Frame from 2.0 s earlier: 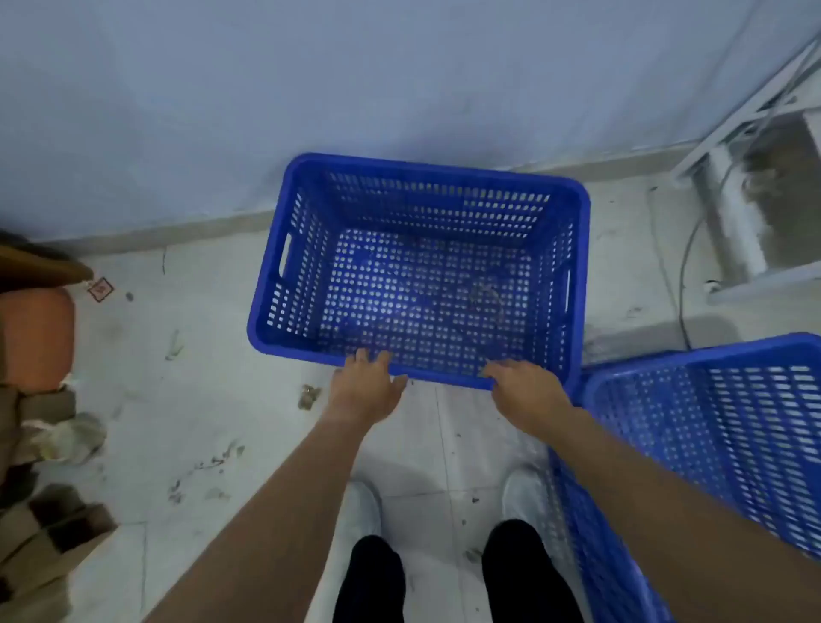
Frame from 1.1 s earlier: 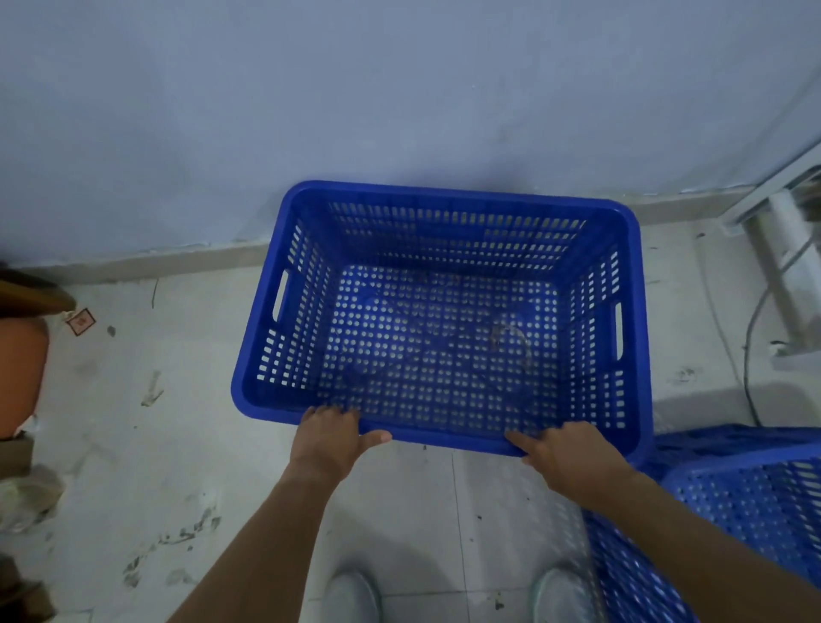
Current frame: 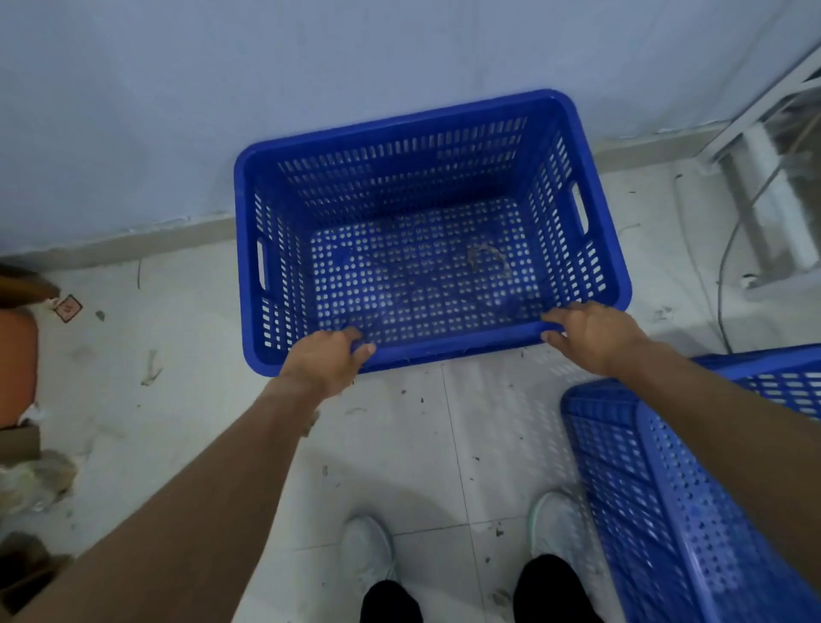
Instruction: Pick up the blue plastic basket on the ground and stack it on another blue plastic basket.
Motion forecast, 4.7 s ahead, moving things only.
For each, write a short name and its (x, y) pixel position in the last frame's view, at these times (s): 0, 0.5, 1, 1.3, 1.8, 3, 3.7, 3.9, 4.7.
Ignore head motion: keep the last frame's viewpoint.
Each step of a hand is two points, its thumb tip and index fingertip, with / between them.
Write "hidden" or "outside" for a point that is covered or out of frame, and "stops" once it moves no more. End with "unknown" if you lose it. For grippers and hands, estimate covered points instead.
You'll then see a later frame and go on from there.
dark blue plastic basket: (423, 240) (396, 239) stops
blue plastic basket: (718, 495) (718, 495) (718, 495) (718, 495) (718, 495) (727, 527) (728, 541) (731, 559) outside
left hand: (370, 342)/(357, 336) (471, 324)/(452, 328) unknown
right hand: (546, 329)/(547, 316) (782, 462)/(759, 415) unknown

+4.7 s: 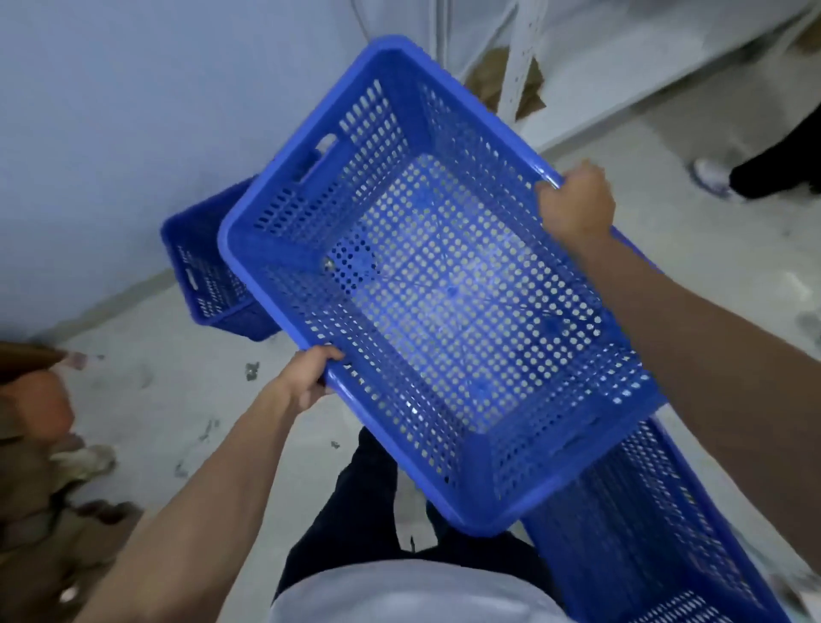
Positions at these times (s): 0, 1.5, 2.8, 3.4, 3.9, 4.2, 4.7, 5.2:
blue plastic basket: (449, 289) (171, 187) (217, 197) (190, 177) (193, 177) (208, 184) stops
left hand: (342, 356)/(346, 347) (175, 278)/(178, 276) (228, 245)/(229, 248) (164, 207)/(201, 242) (175, 233)/(175, 262) (199, 267)/(194, 254) (161, 281)/(172, 263) (168, 280)/(178, 262)
right hand: (543, 180)/(558, 190) (98, 33)/(102, 46) (167, 113)/(171, 108) (199, 165)/(215, 157) (250, 212)/(266, 199) (285, 219)/(286, 205) (286, 210)/(288, 199) (291, 213)/(302, 208)

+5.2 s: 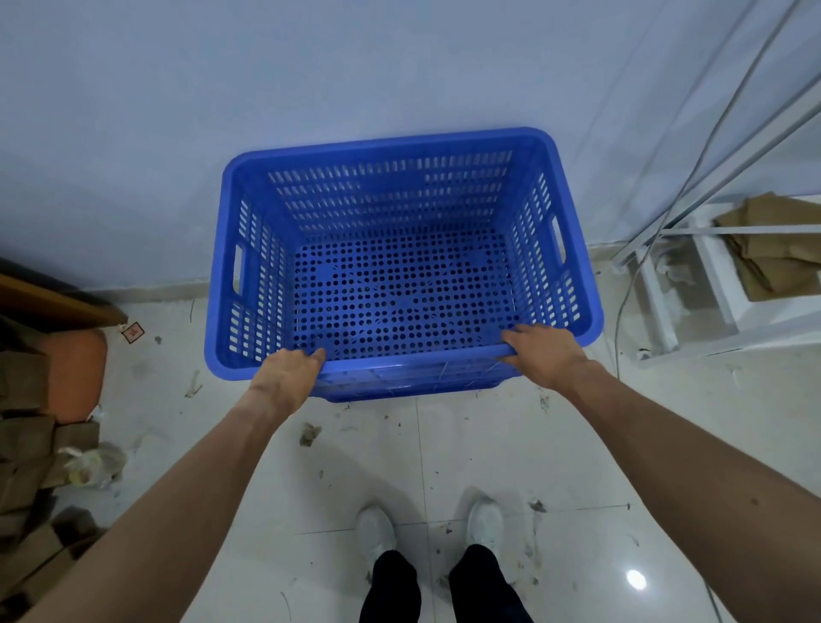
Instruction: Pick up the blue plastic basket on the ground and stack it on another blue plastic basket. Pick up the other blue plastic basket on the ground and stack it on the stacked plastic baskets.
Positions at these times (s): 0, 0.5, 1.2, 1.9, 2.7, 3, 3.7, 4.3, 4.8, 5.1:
blue plastic basket: (403, 265) (407, 269) (394, 251) stops
left hand: (295, 376)/(314, 349) (360, 403)/(347, 346) (416, 460)/(399, 442) outside outside outside outside outside outside outside
right hand: (497, 354)/(508, 344) (525, 381)/(527, 338) (607, 439)/(606, 389) outside unknown

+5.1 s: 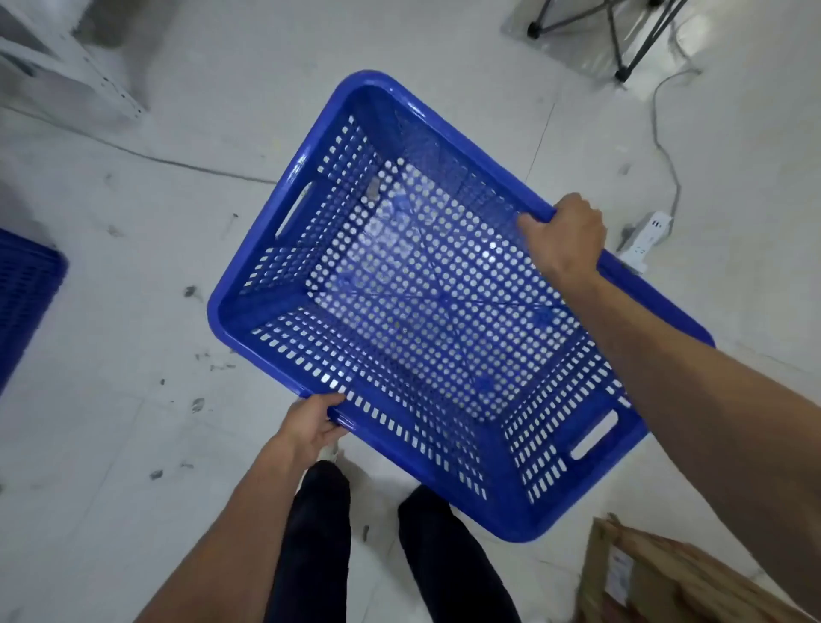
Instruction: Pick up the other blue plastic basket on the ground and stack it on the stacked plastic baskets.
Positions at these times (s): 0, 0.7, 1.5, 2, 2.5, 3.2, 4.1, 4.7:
blue plastic basket: (449, 306) (86, 256) outside outside outside outside outside outside
left hand: (344, 398)/(342, 389) outside unknown

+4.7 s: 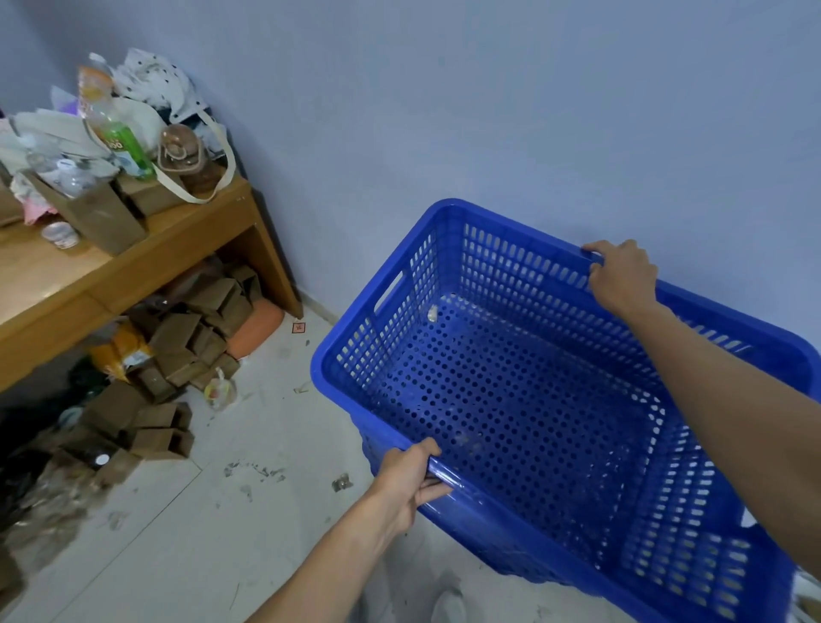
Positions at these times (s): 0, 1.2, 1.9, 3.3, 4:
blue plastic basket: (552, 411) (530, 397) (532, 402) (536, 397) (537, 389)
left hand: (441, 449)/(443, 451) (464, 424)/(457, 453) (450, 440)/(441, 460) (364, 395)/(379, 380) (361, 341)/(358, 323)
right hand: (600, 263)/(591, 249) (573, 386)/(592, 369) (600, 539)/(621, 551) (586, 534)/(615, 532) (714, 577)/(770, 556)

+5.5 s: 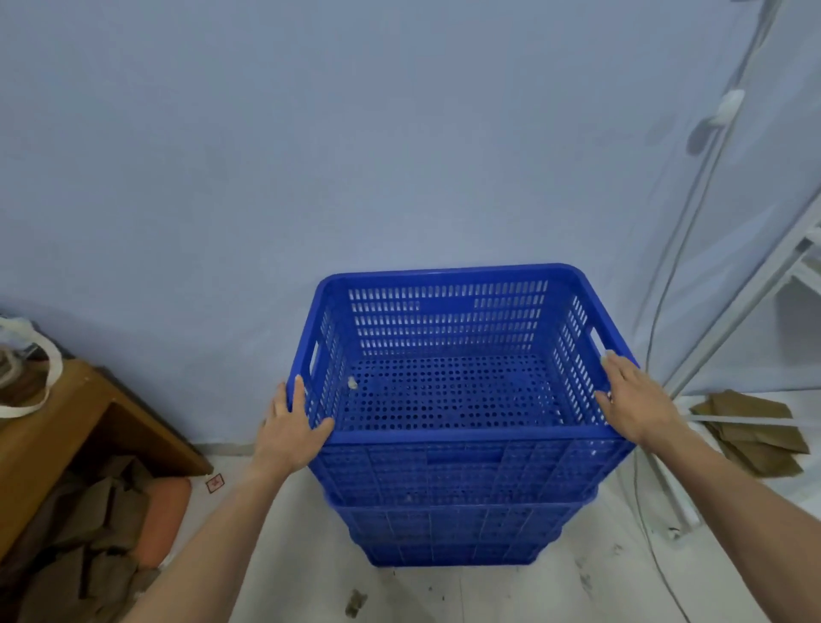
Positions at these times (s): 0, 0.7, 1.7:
left hand: (332, 416)/(296, 378) (312, 370)/(315, 331) (334, 387)/(317, 355)
right hand: (597, 391)/(608, 359) (594, 345)/(588, 307) (593, 346)/(591, 310)

